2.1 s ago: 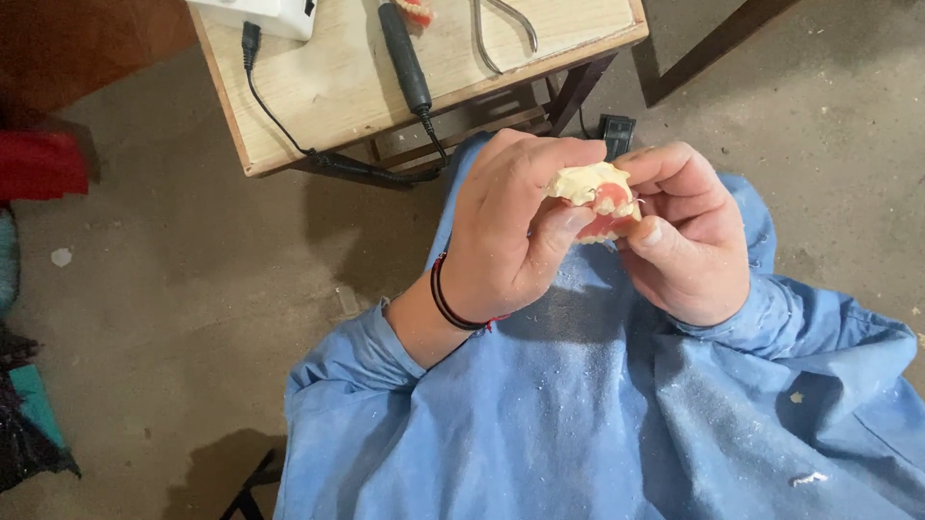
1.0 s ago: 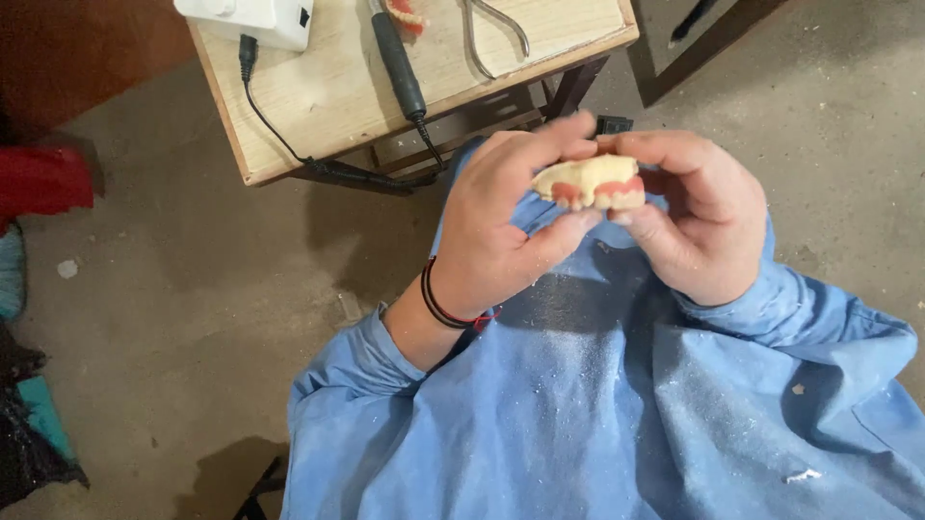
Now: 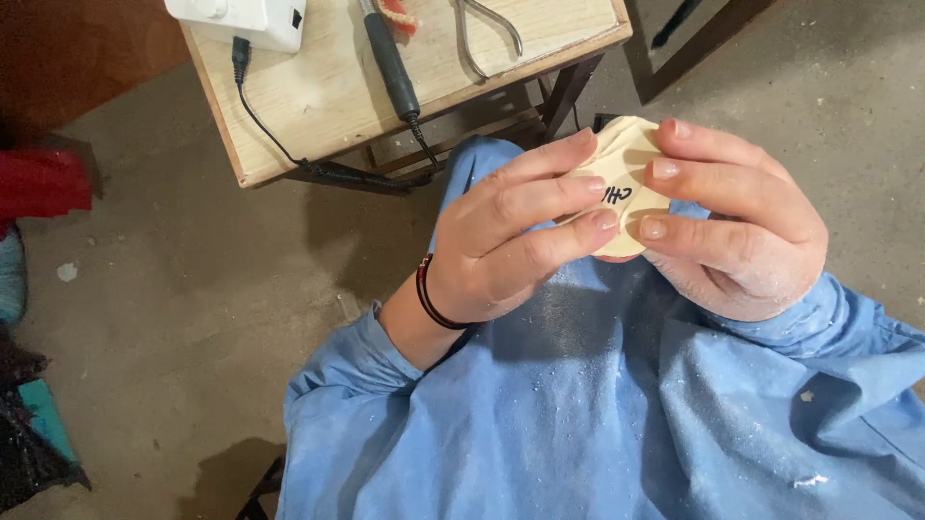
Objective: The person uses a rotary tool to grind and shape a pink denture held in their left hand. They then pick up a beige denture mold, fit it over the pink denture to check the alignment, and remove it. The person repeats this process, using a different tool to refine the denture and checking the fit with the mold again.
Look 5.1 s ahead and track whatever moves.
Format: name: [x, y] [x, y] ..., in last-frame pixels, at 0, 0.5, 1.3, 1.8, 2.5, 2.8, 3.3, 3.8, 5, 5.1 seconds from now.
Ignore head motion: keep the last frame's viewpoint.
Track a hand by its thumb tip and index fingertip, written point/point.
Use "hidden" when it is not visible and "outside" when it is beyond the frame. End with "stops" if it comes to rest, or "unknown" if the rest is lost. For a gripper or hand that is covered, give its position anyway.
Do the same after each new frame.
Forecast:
pink upper denture: [617, 259] [615, 263] [598, 230] [584, 205] [561, 213] [559, 224] [550, 259] [552, 266] [611, 238] [609, 222]
beige denture mold: [619, 188] [616, 192] [603, 189] [604, 185] [587, 200] [582, 207] [572, 218] [572, 215] [601, 208] [593, 198]
left hand: [595, 229]/[608, 218] [594, 237]/[603, 224] [571, 218]/[574, 183] [599, 214]/[592, 163] [602, 219]/[587, 174] [597, 218]/[584, 178] [548, 240]/[557, 193] [542, 240]/[547, 206] [590, 251]/[581, 191] [595, 237]/[581, 176]
right hand: [638, 237]/[649, 227] [641, 242]/[648, 230] [637, 215]/[652, 169] [625, 214]/[644, 179] [581, 236]/[593, 192] [581, 247]/[598, 213] [598, 267]/[603, 256] [606, 256]/[611, 248] [651, 242]/[633, 177] [647, 226]/[623, 158]

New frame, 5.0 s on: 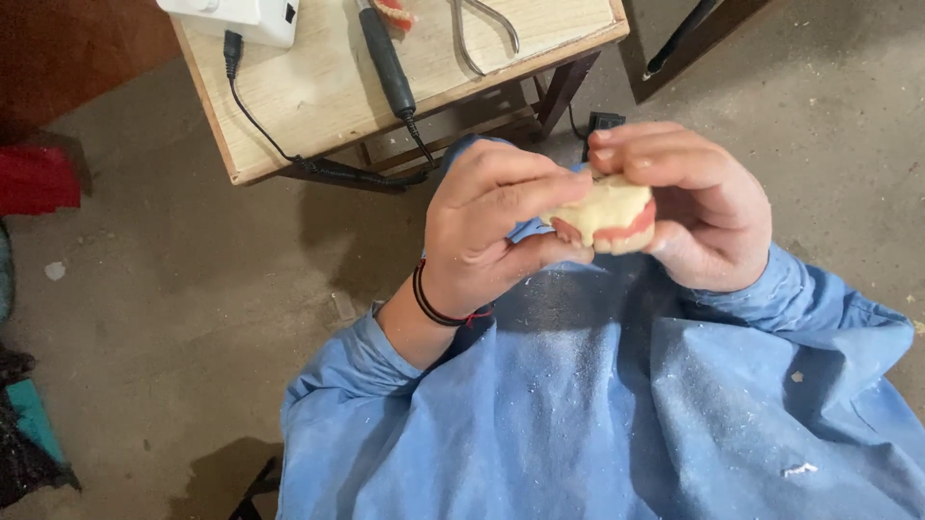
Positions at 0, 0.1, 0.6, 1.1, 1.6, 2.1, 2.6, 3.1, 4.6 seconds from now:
pink upper denture: [611, 234] [609, 218] [601, 206] [602, 214] [555, 175] [477, 154] [445, 143] [329, 78] [437, 126]
beige denture mold: [601, 204] [593, 194] [573, 181] [587, 189] [566, 134] [473, 118] [429, 99] [436, 35] [436, 24]
corded rotary tool handpiece: [384, 59] [384, 59] [384, 59] [384, 59] [384, 59] [384, 59] [384, 59] [384, 59] [523, 105]
left hand: [590, 246]/[581, 186] [595, 233]/[581, 171] [593, 204]/[580, 152] [602, 216]/[587, 162] [554, 199]/[557, 133] [501, 178]/[468, 112] [469, 170]/[431, 95] [359, 95]/[311, 46] [457, 147]/[449, 71]
right hand: [651, 238]/[634, 173] [647, 222]/[623, 154] [643, 204]/[607, 180] [701, 168]/[591, 167] [592, 117]/[521, 135] [503, 97]/[454, 117] [456, 81]/[415, 103] [427, 15]/[439, 14] [507, 135]/[496, 106]

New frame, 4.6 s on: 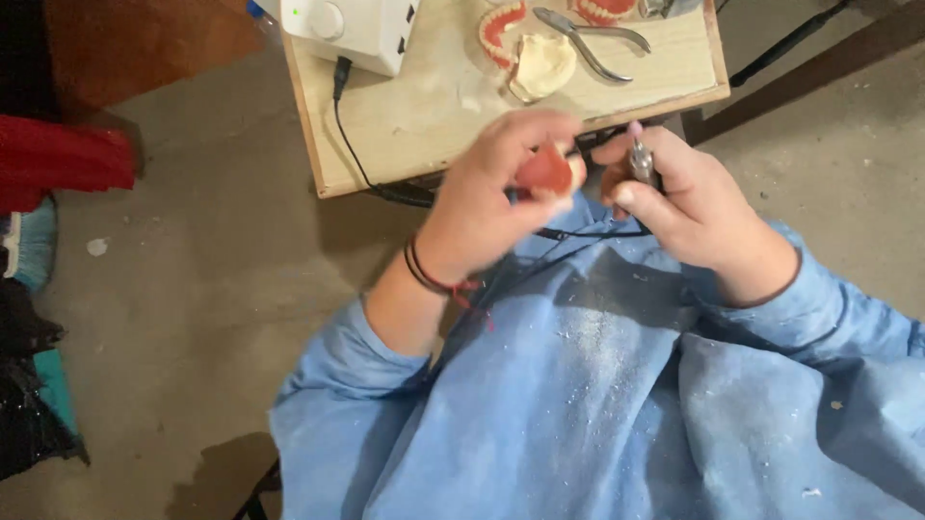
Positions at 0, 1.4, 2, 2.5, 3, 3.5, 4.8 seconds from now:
pink upper denture: [549, 173] [636, 305] [634, 304] [631, 301] [634, 297] stops
left hand: [561, 193]/[576, 126] [639, 293]/[713, 266] [636, 300]/[711, 266] [632, 304]/[709, 266] [644, 284]/[706, 256] stops
right hand: [617, 188]/[604, 158] [661, 310]/[647, 258] [648, 303]/[648, 258] [651, 300]/[645, 257] [654, 297]/[625, 270] [655, 298]/[606, 279] [652, 296]/[612, 276]

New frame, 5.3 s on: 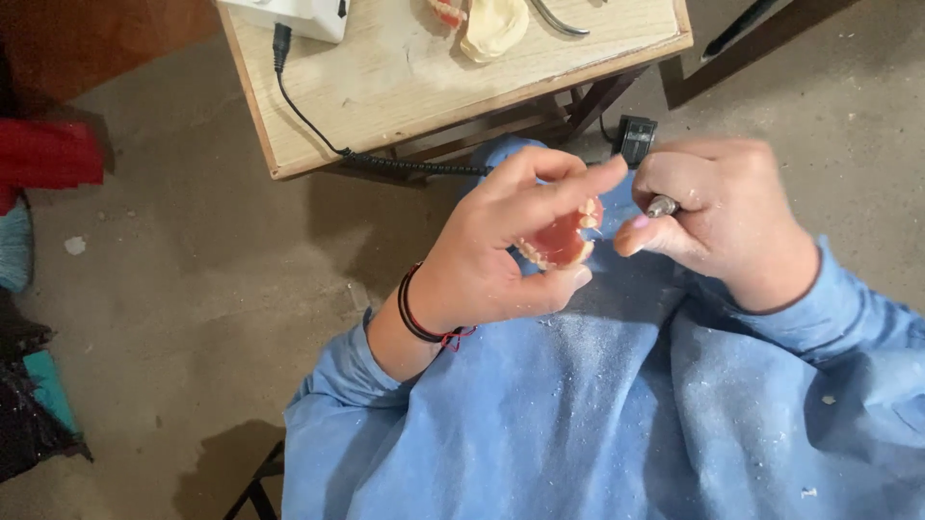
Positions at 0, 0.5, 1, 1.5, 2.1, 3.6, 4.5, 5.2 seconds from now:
corded rotary tool handpiece: [663, 208] [664, 195] [656, 197] [653, 197] [653, 198] [648, 202] [639, 200] [635, 206]
left hand: [581, 259]/[613, 174] [566, 261]/[592, 222] [569, 259]/[583, 213] [571, 256]/[586, 213] [564, 259]/[589, 211] [558, 226]/[569, 216] [553, 219]/[565, 214] [553, 222]/[562, 221]
right hand: [624, 240]/[660, 209] [598, 243]/[709, 185] [585, 247]/[703, 186] [578, 245]/[704, 186] [583, 243]/[706, 184] [601, 231]/[682, 212] [595, 227]/[674, 206] [590, 231]/[674, 217]

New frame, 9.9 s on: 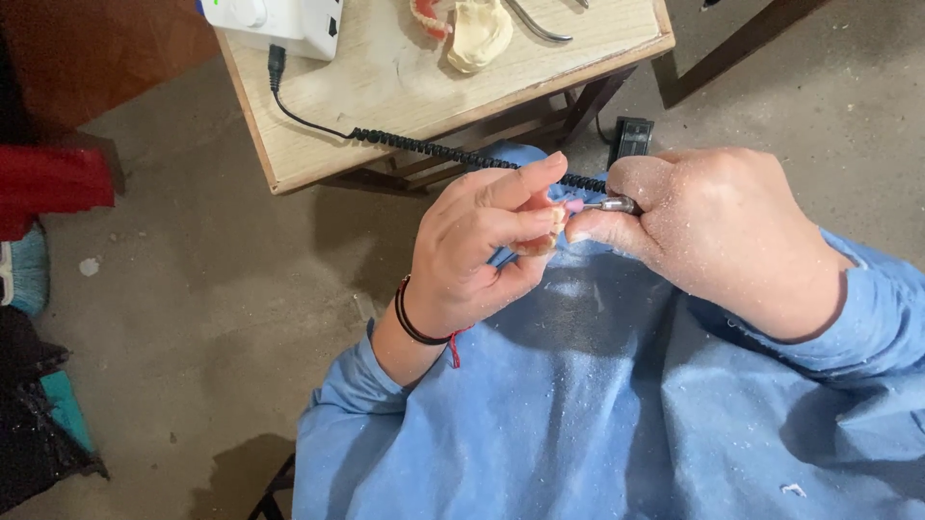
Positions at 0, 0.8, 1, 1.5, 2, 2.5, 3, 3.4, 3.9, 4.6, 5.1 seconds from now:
pink upper denture: [538, 228] [535, 229] [532, 229] [533, 229] [526, 225] [539, 217] [516, 217] stops
corded rotary tool handpiece: [623, 205] [617, 207] [616, 209] [614, 208] [620, 200] [636, 200] [612, 186] [608, 212] [604, 210] stops
left hand: [545, 220]/[546, 225] [541, 223]/[544, 225] [538, 220]/[543, 222] [534, 222]/[542, 223] [542, 227]/[528, 222] [561, 269]/[527, 163] [532, 202]/[541, 199] [521, 205]/[542, 197] [515, 207]/[540, 202] [512, 205]/[540, 205] [513, 204]/[537, 193]
right hand: [578, 229]/[656, 215] [574, 230]/[644, 215] [575, 224]/[644, 218] [571, 227]/[645, 216] [585, 221]/[612, 207] [575, 230]/[574, 224] [583, 214]/[595, 169] [564, 229]/[627, 222] [563, 226]/[635, 223] [560, 223]/[633, 219] [561, 226]/[639, 227]

